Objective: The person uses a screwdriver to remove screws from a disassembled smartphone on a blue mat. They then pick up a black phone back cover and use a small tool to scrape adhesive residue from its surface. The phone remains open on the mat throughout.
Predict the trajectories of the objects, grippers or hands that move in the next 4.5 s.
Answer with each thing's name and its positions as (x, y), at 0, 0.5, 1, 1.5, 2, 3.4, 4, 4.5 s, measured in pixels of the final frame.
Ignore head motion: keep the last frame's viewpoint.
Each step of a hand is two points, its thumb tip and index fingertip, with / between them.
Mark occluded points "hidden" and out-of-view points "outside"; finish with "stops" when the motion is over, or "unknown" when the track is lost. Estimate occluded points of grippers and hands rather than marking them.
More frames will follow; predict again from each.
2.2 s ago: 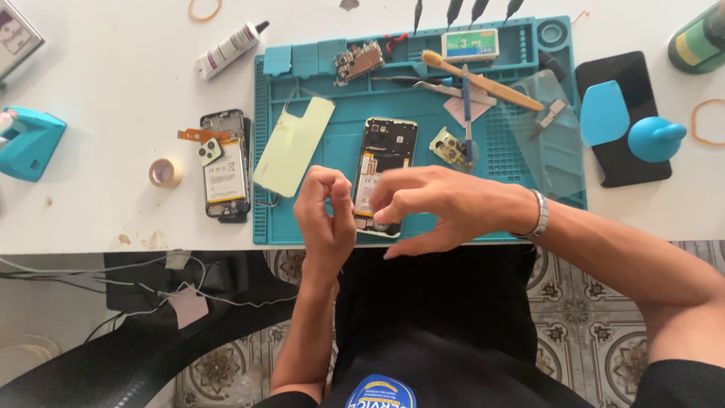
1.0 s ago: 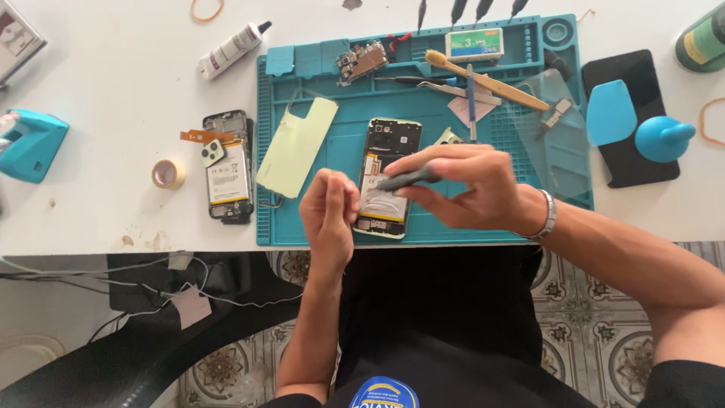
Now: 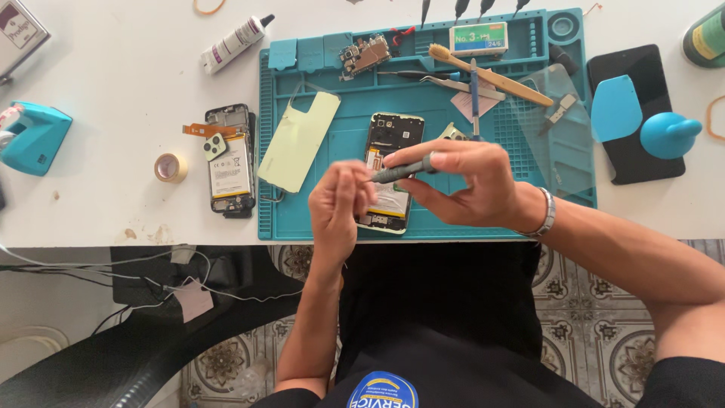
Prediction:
pale green phone back cover with black inner side: (298, 143) (298, 143) (298, 143) (300, 139) (333, 145) (259, 141) (220, 153) (325, 146)
dark precision screwdriver with silver cap: (404, 170) (394, 199) (392, 210) (391, 214) (387, 218) (401, 177) (390, 128) (349, 103)
left hand: (342, 174)/(363, 169) (302, 169)/(326, 148) (298, 170)/(318, 150) (318, 161)/(265, 131) (348, 168)/(301, 150) (228, 176)/(279, 145) (203, 201)/(244, 152) (341, 183)/(279, 174)
right hand: (405, 187)/(420, 163) (398, 215)/(395, 190) (396, 228)/(380, 203) (404, 237)/(384, 216) (406, 237)/(381, 222) (402, 188)/(393, 169) (373, 147)/(386, 121) (347, 113)/(360, 104)

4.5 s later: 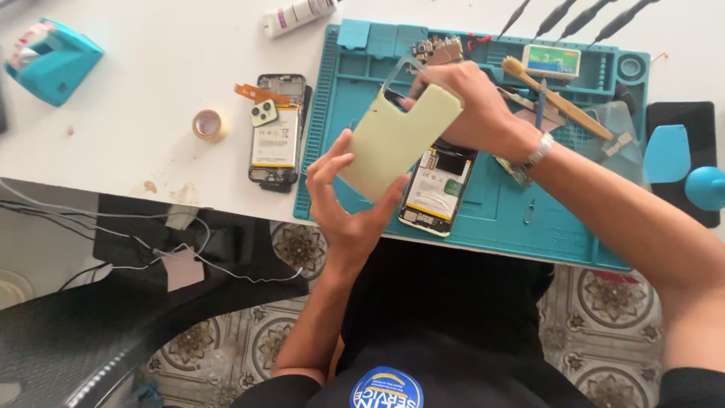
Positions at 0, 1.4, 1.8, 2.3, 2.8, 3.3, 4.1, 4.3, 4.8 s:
pale green phone back cover with black inner side: (398, 136) (425, 136) (425, 139) (426, 141) (381, 125) (373, 129) (341, 124) (341, 124) (354, 131)
dark precision screwdriver with silver cap: (412, 100) (446, 77) (445, 81) (432, 98) (443, 101) (440, 104) (396, 173) (412, 160) (424, 145)
left hand: (401, 175)/(347, 154) (427, 180)/(385, 155) (427, 181)/(386, 158) (426, 186)/(385, 160) (370, 180)/(375, 146) (347, 171)/(376, 144) (325, 165)/(347, 131) (325, 165)/(349, 130) (343, 181)/(364, 144)
right hand: (408, 109)/(422, 103) (421, 96)/(415, 97) (420, 100)/(414, 103) (417, 125)/(406, 115) (413, 128)/(399, 103) (409, 115)/(410, 107) (398, 165)/(392, 152) (413, 163)/(405, 147) (401, 154)/(393, 106)

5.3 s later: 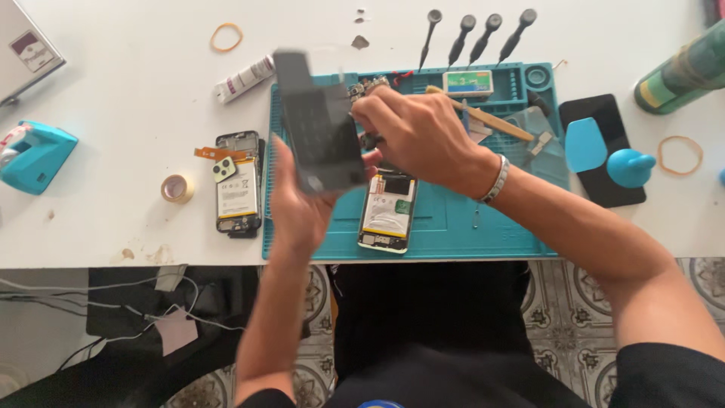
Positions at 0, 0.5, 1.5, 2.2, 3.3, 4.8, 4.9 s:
pale green phone back cover with black inner side: (319, 122) (395, 83) (363, 77) (391, 101) (423, 142) (421, 151) (421, 150)
dark precision screwdriver with silver cap: (369, 141) (428, 117) (447, 130) (440, 134) (486, 114) (488, 104) (487, 104)
left hand: (283, 142)/(335, 127) (401, 76)/(407, 84) (371, 68)/(381, 74) (395, 88)/(402, 96) (422, 123)/(431, 132) (425, 127)/(421, 139) (425, 126)/(422, 138)
right hand: (363, 144)/(366, 114) (435, 102)/(429, 88) (419, 128)/(442, 125) (432, 123)/(423, 111) (457, 82)/(457, 87) (444, 99)/(448, 106) (447, 95)/(444, 101)

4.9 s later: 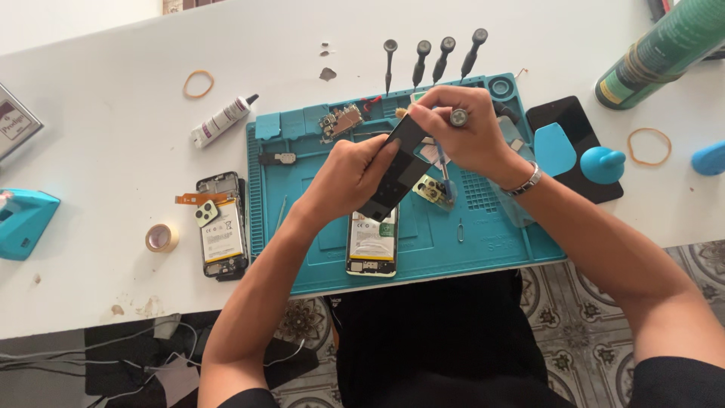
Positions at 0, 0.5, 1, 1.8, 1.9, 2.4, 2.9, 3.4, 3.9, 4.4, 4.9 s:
pale green phone back cover with black inner side: (397, 170) (398, 170) (401, 172) (388, 160) (371, 137) (333, 123) (320, 119) (327, 121) (328, 120) (327, 121) (334, 123)
dark precision screwdriver with silver cap: (455, 117) (461, 116) (460, 115) (457, 105) (470, 91) (430, 116) (416, 135) (411, 147) (406, 158) (413, 141) (415, 141)
left hand: (397, 146)/(396, 158) (397, 149)/(393, 161) (399, 154)/(396, 163) (350, 117)/(378, 127) (303, 98)/(363, 105) (338, 107)/(363, 88) (272, 107)/(357, 111) (288, 107)/(364, 115) (287, 107)/(363, 115) (277, 108)/(364, 117) (275, 116)/(372, 123)
right hand: (414, 112)/(413, 118) (416, 119)/(414, 122) (414, 122)/(420, 129) (418, 102)/(415, 94) (426, 89)/(424, 84) (400, 122)/(397, 123) (391, 145)/(387, 148) (395, 158)/(390, 151) (401, 164)/(392, 148) (391, 154)/(389, 151) (389, 147)/(393, 142)

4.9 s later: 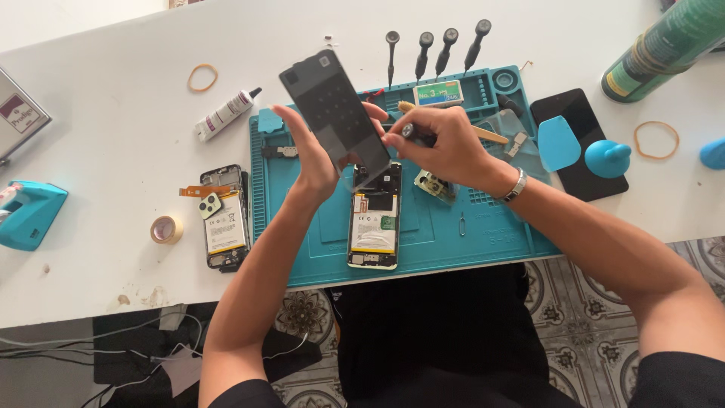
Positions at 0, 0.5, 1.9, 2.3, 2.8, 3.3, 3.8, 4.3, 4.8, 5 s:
pale green phone back cover with black inner side: (335, 116) (374, 142) (385, 154) (385, 154) (383, 152) (385, 152) (381, 154) (373, 148) (381, 152) (386, 153)
dark precision screwdriver with silver cap: (417, 134) (433, 113) (432, 112) (429, 117) (437, 107) (431, 112) (418, 120) (437, 115) (428, 120) (425, 125)
left hand: (275, 108)/(374, 116) (325, 122)/(407, 133) (378, 131)/(412, 140) (384, 131)/(411, 144) (381, 126)/(414, 127) (387, 132)/(412, 143) (381, 129)/(410, 147) (369, 121)/(402, 125) (380, 130)/(401, 167) (385, 136)/(400, 171)
right hand: (391, 141)/(394, 136) (405, 112)/(403, 98) (405, 112)/(403, 109) (406, 117)/(408, 111) (410, 107)/(405, 109) (406, 114)/(406, 112) (415, 115)/(422, 100) (410, 104)/(406, 105) (401, 117)/(401, 111) (403, 123)/(404, 114)

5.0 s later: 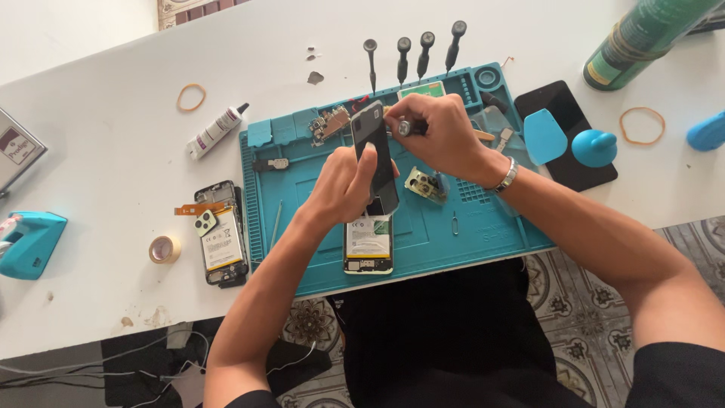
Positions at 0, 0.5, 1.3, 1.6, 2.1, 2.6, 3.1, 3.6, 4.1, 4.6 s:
pale green phone back cover with black inner side: (374, 159) (370, 154) (343, 141) (340, 139) (348, 142) (362, 154) (346, 50) (305, 110) (318, 95) (324, 91)
dark precision screwdriver with silver cap: (411, 128) (413, 125) (427, 108) (429, 113) (423, 120) (425, 109) (441, 86) (413, 114) (418, 111) (413, 120)
left hand: (370, 142)/(390, 175) (341, 140)/(391, 173) (303, 120)/(367, 101) (274, 130)/(366, 104) (272, 122)/(378, 112) (297, 123)/(397, 141) (217, 126)/(322, 87) (356, 119)/(358, 110) (359, 123)/(360, 131) (371, 130)/(372, 131)
right hand: (389, 127)/(389, 118) (403, 125)/(397, 107) (399, 104)/(392, 104) (402, 112)/(396, 117) (389, 120)/(392, 117) (390, 110)/(386, 82) (405, 96)/(404, 101) (386, 131)/(382, 128) (391, 119)/(382, 115) (386, 129)/(384, 124)

